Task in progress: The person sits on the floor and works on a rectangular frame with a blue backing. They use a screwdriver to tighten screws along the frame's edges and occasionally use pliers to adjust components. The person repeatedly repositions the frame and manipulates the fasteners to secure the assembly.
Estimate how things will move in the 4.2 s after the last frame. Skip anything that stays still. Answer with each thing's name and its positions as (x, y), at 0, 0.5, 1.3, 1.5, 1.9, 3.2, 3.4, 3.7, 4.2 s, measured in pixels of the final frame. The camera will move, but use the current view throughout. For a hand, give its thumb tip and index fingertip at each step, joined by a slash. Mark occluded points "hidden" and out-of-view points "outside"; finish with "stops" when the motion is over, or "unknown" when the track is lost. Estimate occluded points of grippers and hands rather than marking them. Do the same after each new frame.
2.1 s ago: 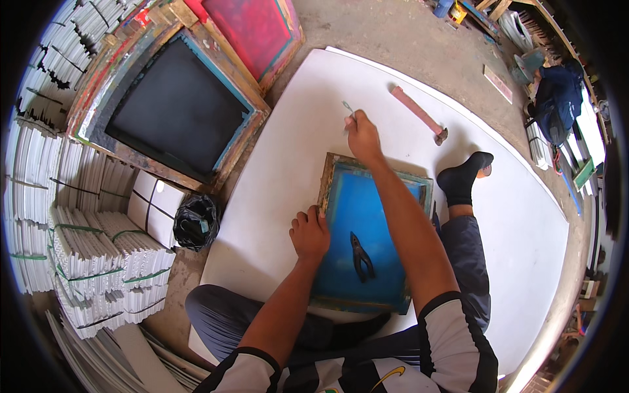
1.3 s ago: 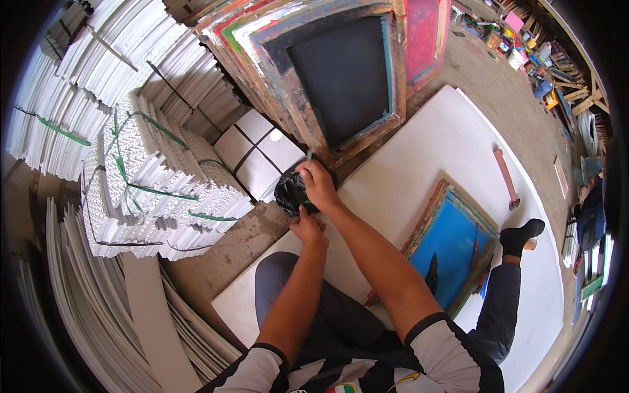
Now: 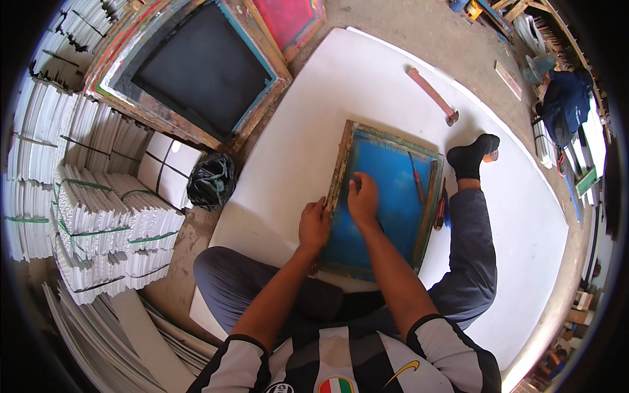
thin grey strip: hidden hidden hidden hidden hidden (332, 192) (340, 164) (355, 136) (286, 194)
left hand: (327, 206)/(322, 197) (326, 210)/(322, 203) (320, 200)/(315, 202) (315, 190)/(311, 199) (326, 199)/(315, 201) (333, 209)/(325, 196) (334, 208)/(325, 196) (335, 207)/(326, 195) (276, 183)/(290, 179)
right hand: (353, 180)/(356, 174) (339, 197)/(343, 189) (325, 245)/(333, 233) (325, 244)/(332, 233) (327, 244)/(332, 232) (334, 185)/(333, 182) (345, 157)/(346, 155) (376, 123)/(375, 127) (319, 204)/(320, 196)

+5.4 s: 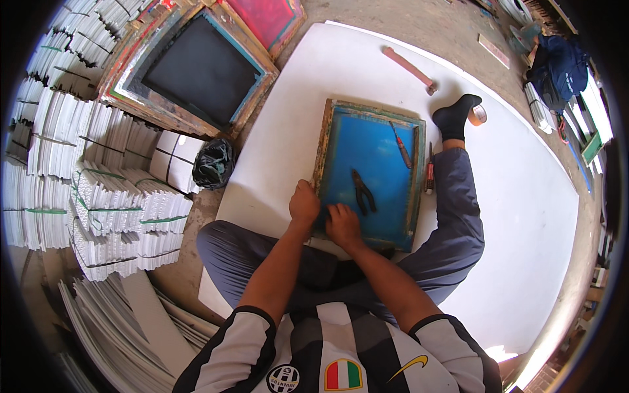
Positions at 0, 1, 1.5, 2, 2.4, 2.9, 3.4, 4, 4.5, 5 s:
thin pale strip: hidden (305, 195) (289, 193) (242, 186) (182, 163) (205, 159) (227, 156) hidden hidden hidden
left hand: (312, 185)/(307, 188) (313, 188)/(310, 191) (302, 199)/(303, 208) (247, 173)/(249, 180) (182, 151)/(187, 151) (220, 175)/(218, 171) (230, 164)/(222, 162) (224, 174)/(226, 174) (234, 179)/(221, 175) (307, 201)/(298, 195)
right hand: (330, 218)/(329, 207) (332, 217)/(332, 207) (313, 218)/(312, 193) (317, 217)/(314, 192) (321, 217)/(318, 193) (321, 221)/(320, 197) (322, 222)/(321, 198) (323, 225)/(323, 201) (315, 210)/(316, 188) (322, 183)/(322, 162)

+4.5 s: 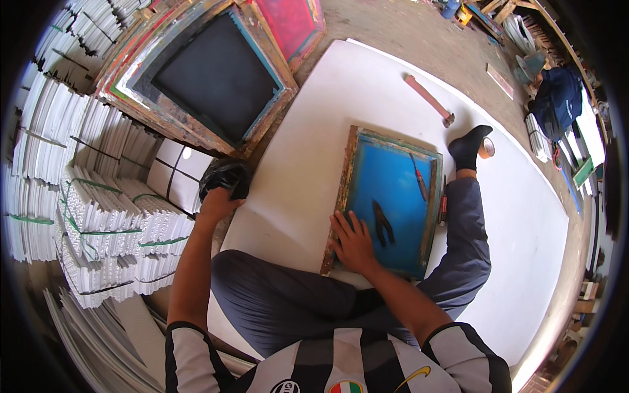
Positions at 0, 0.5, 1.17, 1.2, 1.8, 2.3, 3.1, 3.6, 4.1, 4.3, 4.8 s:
wooden frame with blue screen: (388, 201) (388, 201) (388, 201) (388, 201) (388, 201) (376, 201) (345, 185) (357, 188) stops
black pliers: (381, 221) (381, 221) (381, 221) (381, 221) (381, 221) (381, 221) (381, 221) (362, 200) (387, 189) (387, 184) (401, 192)
left hand: (244, 203)/(229, 196) (325, 231)/(313, 223) (337, 266)/(326, 237) (336, 267)/(326, 238) (347, 233)/(341, 211) (331, 222)/(322, 200) (323, 229)/(305, 216) (306, 230)/(311, 208) (323, 240)/(323, 214) (332, 243)/(330, 218) (340, 253)/(339, 230)
right hand: (331, 239)/(333, 217) (339, 212)/(339, 191) (340, 248)/(335, 228) (340, 249)/(335, 230) (371, 223)/(380, 203) (405, 213)/(425, 201) (408, 203)/(410, 198) (367, 216)/(369, 196) (384, 203)/(393, 186) (381, 194)/(385, 184) (348, 164)/(350, 161)

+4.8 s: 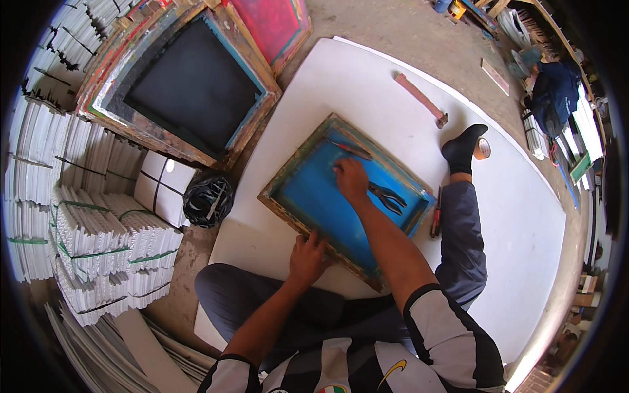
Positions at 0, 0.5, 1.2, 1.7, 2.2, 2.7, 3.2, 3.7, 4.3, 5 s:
wooden frame with blue screen: (347, 198) (347, 198) (347, 198) (347, 198) (359, 206) stops
left hand: (329, 262)/(327, 239) (328, 259)/(326, 236) (323, 242)/(323, 227) (322, 249)/(314, 224) (314, 235)/(306, 220) (283, 218)/(280, 219) (247, 207)/(251, 212) (207, 195)/(202, 195) (282, 218)/(268, 212) (300, 224)/(275, 216)
right hand: (336, 169)/(337, 166) (335, 170)/(339, 166) (212, 187)/(222, 189) (304, 205)/(309, 200) (344, 257)/(349, 246) (348, 263)/(352, 250) (347, 262)/(351, 250) (348, 263)/(353, 250) (334, 250)/(342, 243) (334, 252)/(338, 244)

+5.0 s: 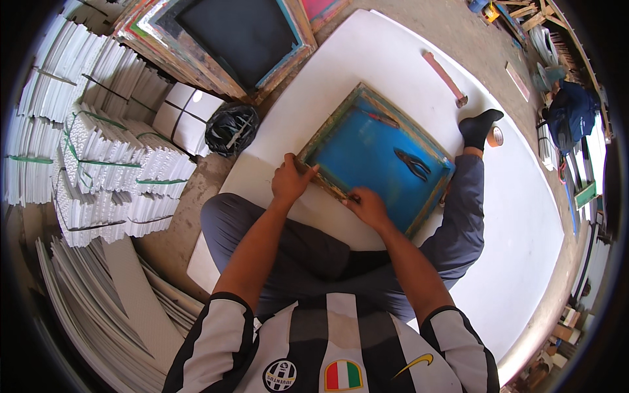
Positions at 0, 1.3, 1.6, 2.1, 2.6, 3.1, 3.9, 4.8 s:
black pliers: (412, 163) (412, 163) (412, 163) (412, 163) (412, 163) (412, 163) (413, 167) (357, 238)
hammer with reddish handle: (445, 78) (445, 78) (444, 78) (435, 84) (431, 96) (429, 100) stops
left hand: (317, 168)/(293, 158) (322, 220)/(340, 213) (320, 220)/(339, 215) (326, 216)/(342, 210) (326, 214)/(344, 210) (326, 209)/(341, 205) (330, 208)/(343, 203) (348, 219)/(343, 227)
right hand: (345, 202)/(350, 196) (436, 105)/(452, 98) (434, 105)/(450, 102) (429, 110)/(437, 97) (437, 117)/(425, 106) (420, 127)/(421, 119) (401, 153)/(404, 143) (349, 234)/(350, 237)

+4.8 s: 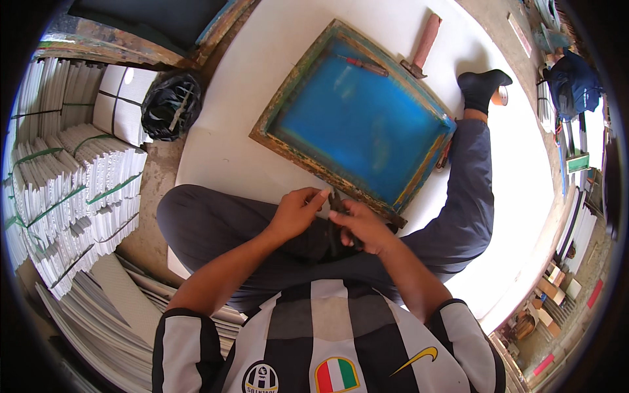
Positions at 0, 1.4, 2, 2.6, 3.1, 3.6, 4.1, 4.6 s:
black pliers: (340, 216) (330, 206) (335, 205) (337, 204) (342, 187) (380, 136) (386, 141) (386, 141)
red-handled screwdriver: (364, 65) (364, 65) (364, 65) (364, 65) (364, 65) (364, 65) (350, 70) (353, 183)
left hand: (327, 195)/(322, 201) (333, 189)/(332, 207) (335, 188)/(336, 204) (337, 187)/(337, 206) (318, 177)/(321, 185) (323, 206)/(330, 177) (304, 178)/(287, 153) (297, 152)/(254, 130)
right hand: (330, 213)/(331, 213) (328, 207)/(327, 209) (337, 200)/(334, 207) (328, 211)/(332, 209) (344, 200)/(354, 187) (376, 140)/(390, 126) (349, 75)/(354, 67) (360, 184)/(345, 175)

